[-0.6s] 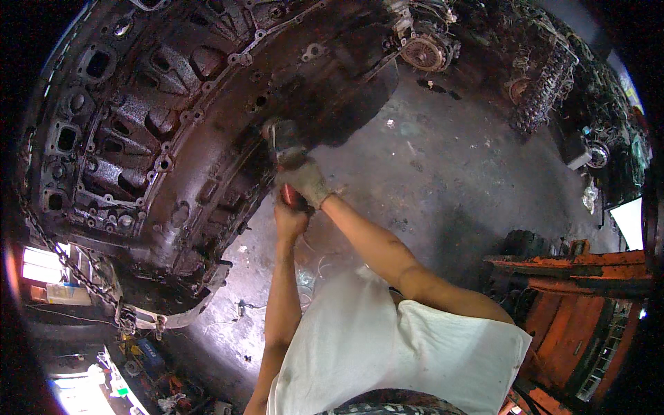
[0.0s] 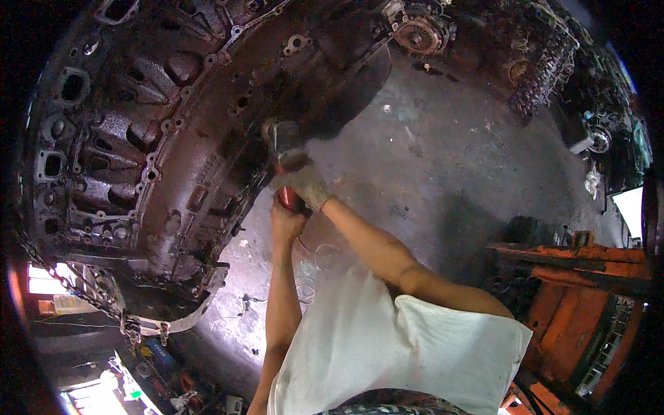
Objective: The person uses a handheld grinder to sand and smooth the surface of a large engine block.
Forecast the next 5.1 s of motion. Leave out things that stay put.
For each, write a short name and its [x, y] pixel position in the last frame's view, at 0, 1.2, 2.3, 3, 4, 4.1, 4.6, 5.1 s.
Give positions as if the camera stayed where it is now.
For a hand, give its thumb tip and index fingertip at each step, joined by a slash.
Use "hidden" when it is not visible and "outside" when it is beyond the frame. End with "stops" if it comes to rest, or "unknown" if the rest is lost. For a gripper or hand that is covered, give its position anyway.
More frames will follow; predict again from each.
red and grey angle grinder: [288, 163] [320, 153] [353, 116] [325, 116] [322, 113] [325, 108] [337, 100] [335, 92]
left hand: [307, 204]/[291, 190] [329, 195]/[313, 177] [348, 162]/[335, 140] [331, 167]/[318, 152] [326, 164]/[307, 144] [326, 162]/[309, 142] [337, 151]/[318, 132] [340, 148]/[321, 129]
right hand: [276, 180]/[282, 170] [308, 164]/[313, 156] [344, 118]/[347, 115] [312, 133]/[316, 124] [308, 125]/[312, 120] [312, 119]/[315, 116] [325, 102]/[324, 102] [318, 107]/[320, 102]

